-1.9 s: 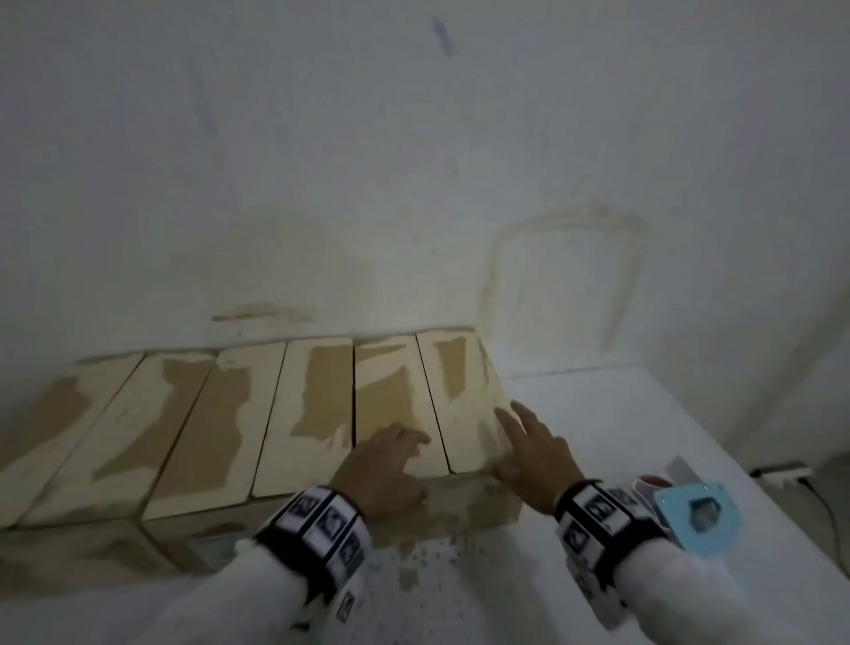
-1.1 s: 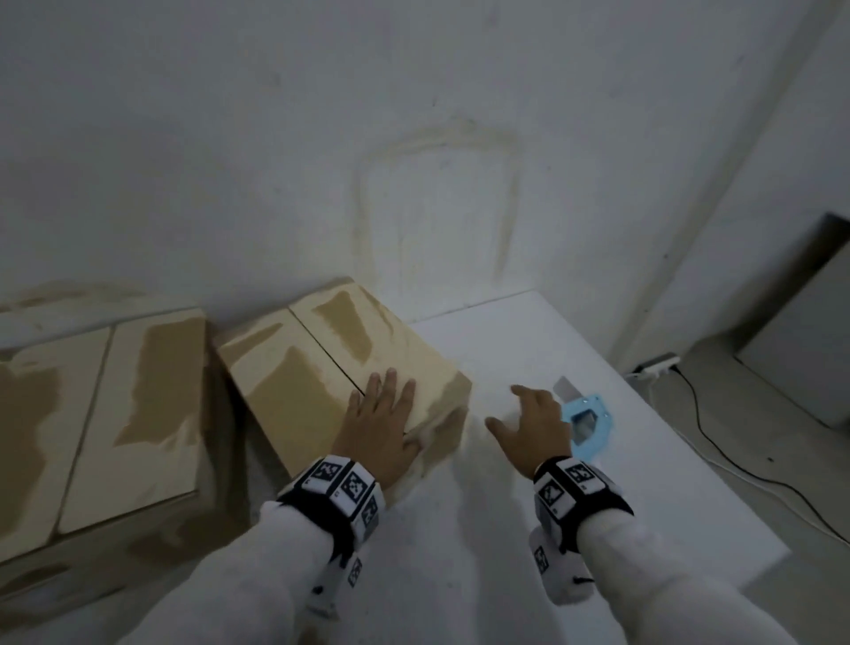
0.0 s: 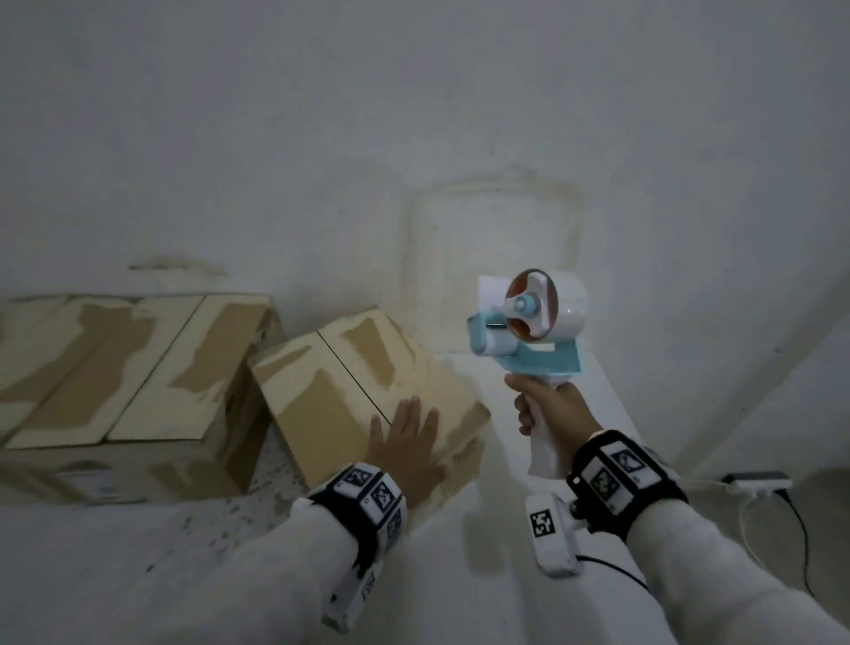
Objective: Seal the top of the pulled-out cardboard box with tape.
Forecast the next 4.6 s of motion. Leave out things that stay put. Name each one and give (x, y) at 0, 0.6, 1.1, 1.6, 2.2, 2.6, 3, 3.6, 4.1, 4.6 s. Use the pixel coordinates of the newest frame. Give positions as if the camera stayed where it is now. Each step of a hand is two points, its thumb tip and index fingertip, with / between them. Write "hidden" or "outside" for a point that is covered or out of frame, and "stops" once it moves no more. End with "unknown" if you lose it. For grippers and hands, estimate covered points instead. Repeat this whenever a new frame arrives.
blue and white tape dispenser: (531, 332) (414, 319) (404, 324) (387, 320) (380, 334) (390, 348) (391, 360) (381, 362) (380, 361) (432, 412)
left hand: (444, 458)/(431, 410) (352, 303)/(375, 329) (348, 322)/(363, 338) (308, 304)/(309, 309) (317, 329)/(320, 334) (323, 347)/(326, 349) (335, 360)/(328, 368) (345, 378)/(351, 361) (345, 380)/(344, 369) (340, 379)/(339, 356)
right hand: (504, 383)/(512, 386) (405, 379)/(413, 373) (386, 378)/(393, 372) (375, 380)/(385, 385) (374, 384)/(379, 381) (390, 396)/(393, 393) (394, 406)/(401, 406) (391, 409)/(389, 404) (388, 412)/(391, 414) (452, 477)/(460, 486)

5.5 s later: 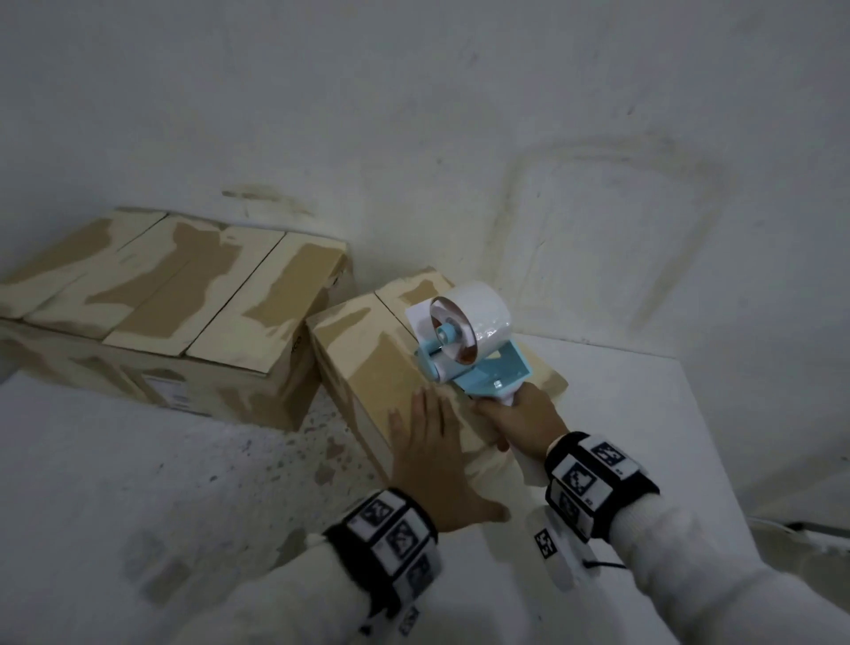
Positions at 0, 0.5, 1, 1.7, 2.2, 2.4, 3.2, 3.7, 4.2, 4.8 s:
small cardboard box: (422, 372) (446, 385) (458, 392) (463, 388) (476, 388) stops
blue and white tape dispenser: (473, 346) (504, 362) (514, 375) (521, 369) (520, 393) (531, 401) (558, 435) (564, 466) (593, 537) (573, 503)
left hand: (510, 510)/(441, 399) (491, 459)/(440, 386) (490, 474)/(455, 352) (479, 470)/(477, 355) (481, 467)/(481, 362) (482, 468)/(487, 370) (489, 458)/(493, 374) (493, 445)/(507, 418) (485, 448)/(520, 402) (516, 433)/(521, 384)
right hand: (473, 399)/(479, 406) (504, 429)/(510, 436) (501, 441)/(510, 440) (516, 440)/(520, 453) (520, 463)/(532, 478) (534, 478)/(543, 497) (545, 515)/(555, 507) (548, 534)/(565, 530) (572, 609)/(587, 613) (557, 581)/(571, 590)

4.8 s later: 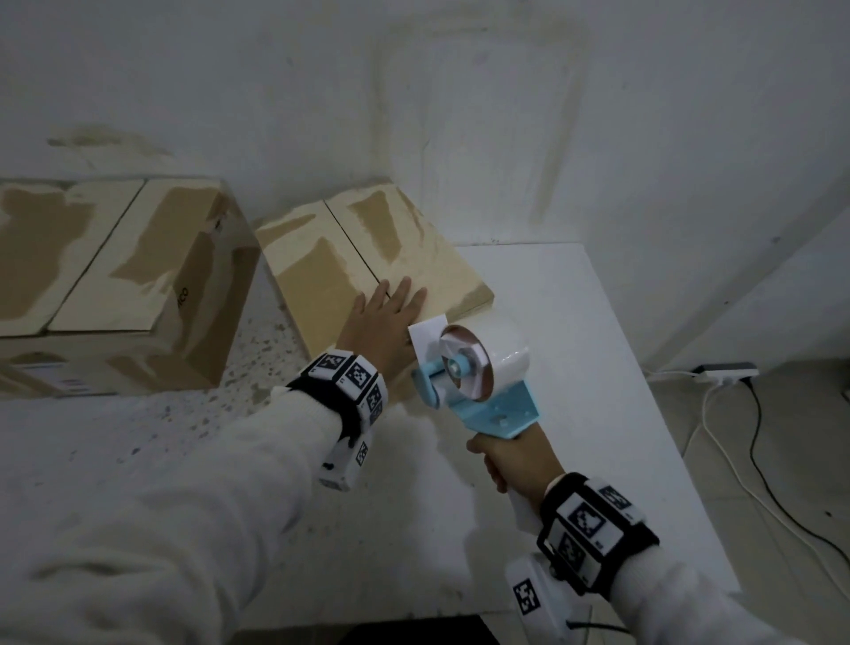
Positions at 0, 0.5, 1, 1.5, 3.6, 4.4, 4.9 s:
small cardboard box: (369, 286) (369, 286) (378, 315) (353, 316) (384, 303) stops
blue and white tape dispenser: (478, 379) (480, 385) (482, 267) (377, 231) (333, 318) (316, 316) (417, 372)
left hand: (423, 332)/(422, 286) (427, 339)/(422, 285) (394, 395)/(416, 325) (332, 392)/(355, 310) unknown
right hand: (472, 447)/(483, 449) (471, 449)/(485, 455) (465, 350)/(484, 353) (385, 319)/(393, 314) (340, 383)/(356, 379) (341, 386)/(348, 381) (446, 446)/(449, 437)

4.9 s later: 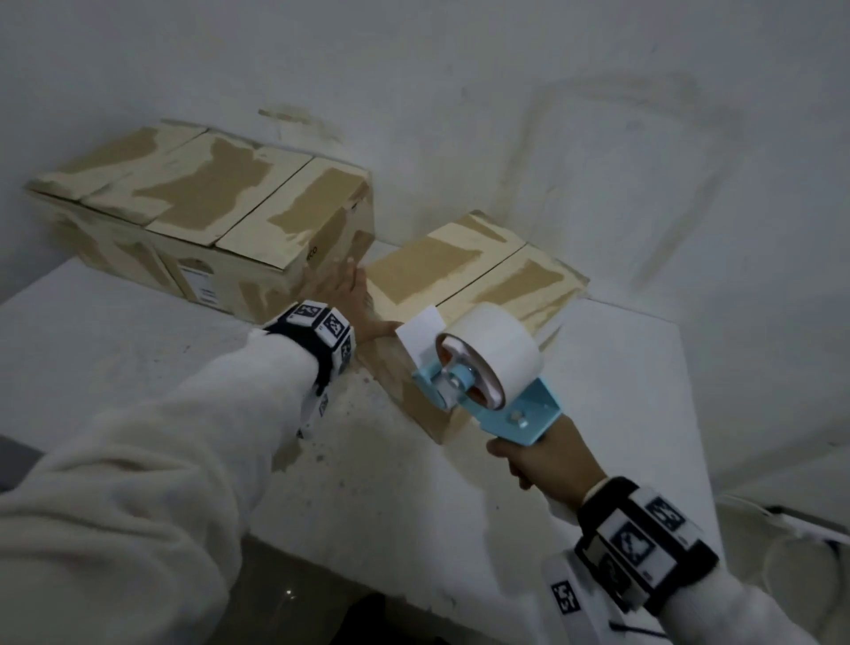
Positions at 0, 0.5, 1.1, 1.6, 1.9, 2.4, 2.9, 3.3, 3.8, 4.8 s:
small cardboard box: (471, 309) (465, 309) (471, 315) (470, 318) (470, 318) (470, 318) (466, 314) (445, 322) stops
blue and white tape dispenser: (489, 375) (495, 370) (540, 422) (548, 437) (533, 423) (526, 417) (564, 408) (561, 317) (557, 238) (590, 245)
left hand: (400, 321)/(360, 264) (429, 367)/(425, 315) (464, 371)/(444, 326) (455, 386)/(449, 342) (459, 390)/(451, 342) (456, 385)/(453, 343) (472, 397)/(449, 354) (403, 396)/(421, 343) (477, 195)/(479, 254) (525, 232)/(528, 232)
right hand: (494, 450)/(499, 443) (501, 448)/(503, 437) (540, 497)/(546, 485) (553, 509)/(564, 506) (543, 501)/(548, 493) (520, 493)/(536, 495) (546, 484)/(571, 490) (536, 396)/(552, 395) (524, 310)/(537, 309) (552, 303)/(564, 301)

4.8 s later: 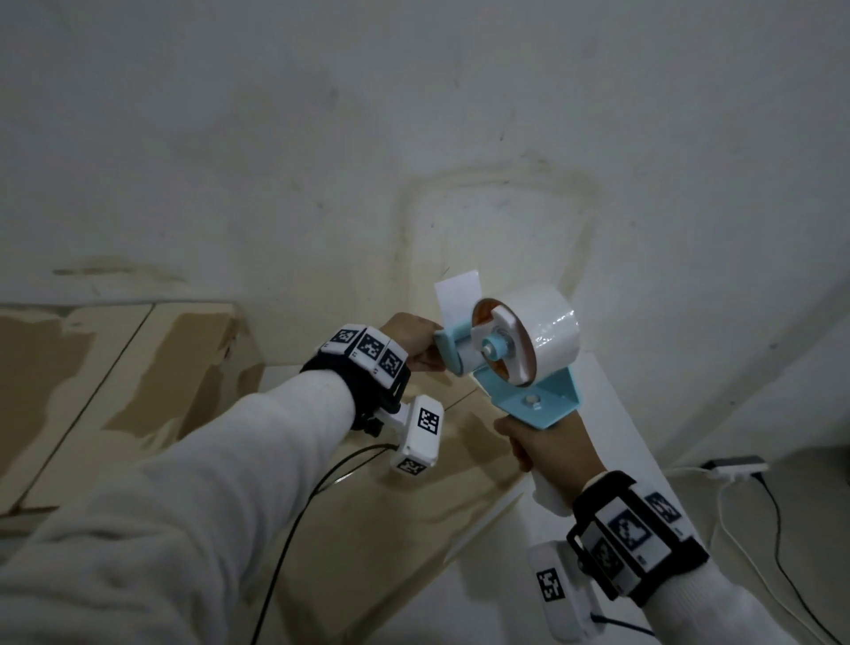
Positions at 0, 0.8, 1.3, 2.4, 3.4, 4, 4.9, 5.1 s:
blue and white tape dispenser: (518, 355) (538, 413) (531, 418) (500, 380) (539, 431) (574, 459) (566, 462) (573, 459)
left hand: (440, 343)/(445, 347) (424, 331)/(407, 325) (421, 336)/(396, 331) (504, 510)/(467, 389) (496, 494)/(477, 393) (499, 470)/(488, 411) (512, 451)/(504, 409) (518, 455)/(507, 415)
right hand: (502, 429)/(516, 429) (522, 452)/(534, 445) (516, 455)/(532, 450) (500, 443)/(514, 447) (577, 525)/(594, 525) (614, 572)/(631, 574) (594, 570)/(623, 572) (593, 575)/(624, 577)

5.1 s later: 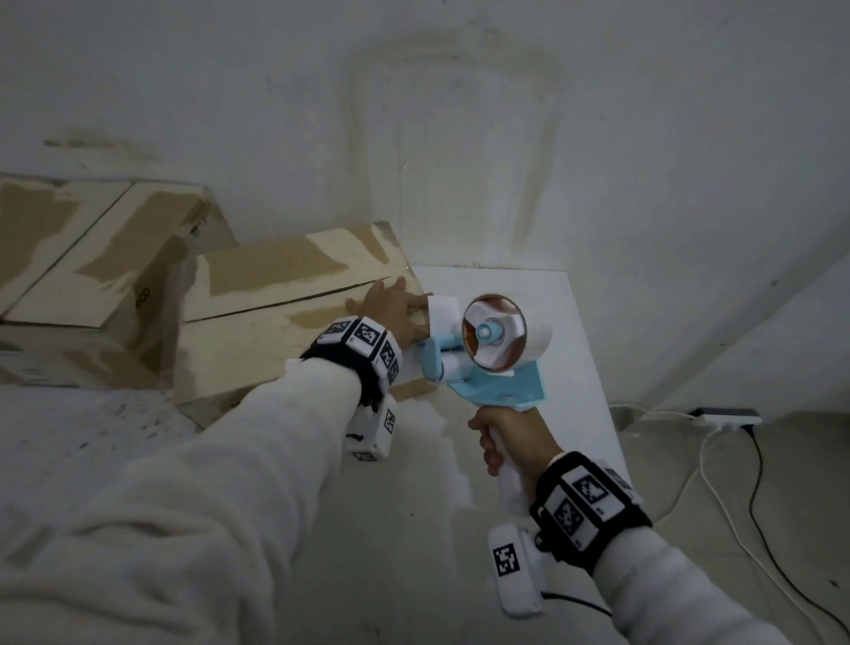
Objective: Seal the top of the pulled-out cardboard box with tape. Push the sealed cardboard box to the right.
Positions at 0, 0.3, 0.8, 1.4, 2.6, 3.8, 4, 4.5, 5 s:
small cardboard box: (300, 321) (300, 321) (304, 322) (321, 312) (324, 310) (344, 329) stops
blue and white tape dispenser: (497, 350) (505, 360) (506, 429) (414, 486) (438, 486) stops
left hand: (431, 331)/(432, 299) (443, 330)/(428, 295) (450, 341)/(423, 288) (448, 366)/(431, 294) (225, 323)/(214, 298) (244, 255)/(248, 258) (245, 241)/(245, 255) (252, 238)/(272, 241) (252, 248)/(253, 255)
right hand: (473, 431)/(494, 431) (483, 450)/(504, 449) (514, 476)/(521, 470) (476, 527)/(459, 474) (427, 314)/(444, 295) (452, 258)/(440, 247) (444, 252)/(436, 245) (437, 250)/(419, 252) (439, 252)/(436, 262)

